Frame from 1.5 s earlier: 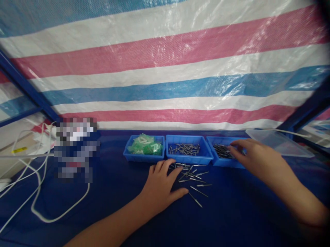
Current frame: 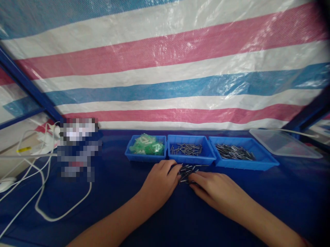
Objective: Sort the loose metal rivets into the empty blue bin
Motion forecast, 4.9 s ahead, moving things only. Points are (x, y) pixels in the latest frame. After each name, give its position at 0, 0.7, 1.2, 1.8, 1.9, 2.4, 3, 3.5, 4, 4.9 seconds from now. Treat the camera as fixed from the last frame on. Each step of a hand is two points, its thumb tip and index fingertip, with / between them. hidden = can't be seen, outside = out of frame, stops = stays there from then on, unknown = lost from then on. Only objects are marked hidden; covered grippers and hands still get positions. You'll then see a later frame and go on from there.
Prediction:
thin metal rivet: hidden (178, 173) (184, 170) (185, 177) (185, 177) (188, 171) (189, 172) (186, 171) hidden hidden
left hand: (179, 177)/(183, 169) (174, 176)/(177, 176) (182, 175)/(187, 168) (186, 183)/(188, 177) (185, 182)/(186, 177) (184, 175)/(186, 176) (186, 177)/(188, 181) (182, 174)/(183, 172) (177, 179)/(181, 173) (183, 175)/(185, 173)
right hand: (194, 185)/(194, 188) (192, 187)/(194, 191) (187, 185)/(182, 185) (187, 179)/(185, 182) (189, 178)/(187, 181) (193, 174)/(191, 175) (194, 173)/(190, 174) (193, 174)/(189, 176) (235, 146)/(234, 145) (191, 173)/(188, 174)

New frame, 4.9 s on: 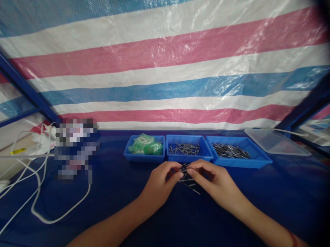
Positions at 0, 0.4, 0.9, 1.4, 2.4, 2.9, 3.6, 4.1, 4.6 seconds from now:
thin metal rivet: (185, 169) (185, 170) (195, 161) (217, 148) hidden hidden hidden hidden hidden
left hand: (181, 174)/(183, 172) (182, 175)/(182, 175) (184, 179)/(184, 168) (181, 181)/(181, 182) (184, 180)/(183, 181) (182, 176)/(183, 177) (184, 186)/(183, 181) (180, 176)/(180, 179) (183, 175)/(183, 173)
right hand: (189, 172)/(187, 173) (189, 172)/(187, 173) (203, 164)/(201, 167) (219, 149)/(218, 149) (188, 173)/(187, 177) (191, 174)/(188, 175) (233, 149)/(234, 149) (195, 171)/(193, 169) (187, 180)/(185, 185)

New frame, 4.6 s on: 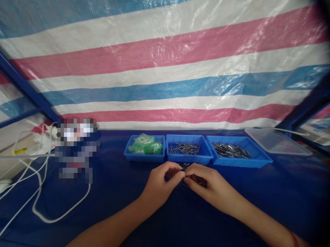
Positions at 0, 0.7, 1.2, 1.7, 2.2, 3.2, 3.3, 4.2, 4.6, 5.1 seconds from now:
thin metal rivet: (184, 176) (188, 173) (221, 144) hidden hidden hidden hidden hidden hidden hidden
left hand: (182, 174)/(183, 172) (182, 174)/(183, 174) (191, 191)/(196, 180) (192, 191)/(195, 188) (182, 184)/(183, 176) (180, 181)/(183, 176) (180, 181)/(184, 178) (183, 178)/(185, 175) (186, 181)/(185, 182) (182, 175)/(182, 176)
right hand: (186, 179)/(185, 184) (190, 175)/(190, 177) (223, 143)/(221, 145) (221, 145)/(221, 147) (203, 199)/(193, 170) (208, 189)/(194, 188) (205, 187)/(193, 188) (190, 178)/(186, 183) (186, 174)/(186, 178) (191, 173)/(189, 177)

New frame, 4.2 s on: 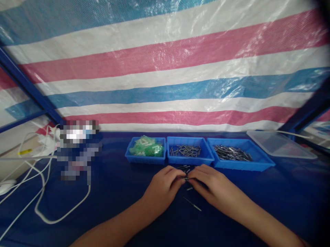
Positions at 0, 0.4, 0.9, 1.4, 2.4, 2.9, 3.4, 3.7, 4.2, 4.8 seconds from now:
thin metal rivet: (186, 178) (185, 178) (184, 174) (213, 147) hidden hidden hidden hidden hidden hidden
thin metal rivet: hidden hidden hidden hidden (189, 183) (187, 178) (185, 178) (186, 176) (197, 167) hidden
left hand: (183, 181)/(186, 178) (187, 184)/(186, 184) (183, 177)/(183, 179) (202, 218)/(199, 184) (188, 186)/(192, 184) (189, 183)/(187, 176) (182, 177)/(184, 174) (183, 176)/(184, 177) (185, 181)/(185, 175) (182, 184)/(185, 183)
right hand: (191, 181)/(187, 185) (187, 176)/(187, 181) (192, 175)/(190, 179) (219, 154)/(217, 151) (200, 182)/(195, 184) (192, 180)/(190, 183) (190, 182)/(188, 186) (189, 181)/(187, 184) (202, 167)/(200, 170) (221, 163)/(221, 164)

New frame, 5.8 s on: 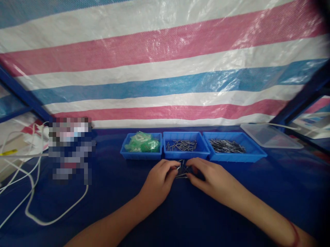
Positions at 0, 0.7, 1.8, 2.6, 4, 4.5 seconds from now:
thin metal rivet: (178, 167) (181, 169) (223, 139) hidden hidden hidden
thin metal rivet: hidden hidden hidden (182, 170) (219, 139) hidden
left hand: (177, 172)/(182, 167) (179, 169)/(180, 169) (180, 180)/(181, 177) (178, 171)/(178, 164) (178, 176)/(179, 177) (180, 172)/(179, 159)
right hand: (190, 175)/(186, 172) (184, 173)/(183, 176) (228, 136)/(225, 137) (184, 176)/(184, 181) (223, 139)/(219, 139) (187, 175)/(184, 178)

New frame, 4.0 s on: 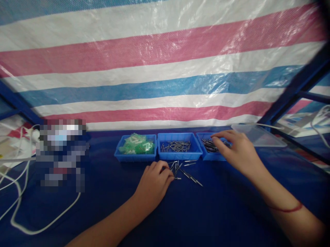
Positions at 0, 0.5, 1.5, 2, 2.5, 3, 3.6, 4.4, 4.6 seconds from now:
thin metal rivet: hidden (176, 171) (180, 165) hidden hidden hidden hidden hidden hidden
left hand: (172, 177)/(173, 178) (174, 173)/(173, 160) (173, 172)/(176, 171) (173, 175)/(172, 164) (169, 169)/(171, 171) (174, 171)/(175, 171) (174, 171)/(174, 173) (168, 170)/(172, 161) (168, 171)/(174, 165)
right hand: (214, 140)/(210, 140) (180, 176)/(177, 179) (187, 163)/(186, 166) (232, 135)/(236, 138) (189, 172)/(191, 176) (181, 167)/(179, 169) (183, 168)/(180, 170) (205, 170)/(194, 166) unknown

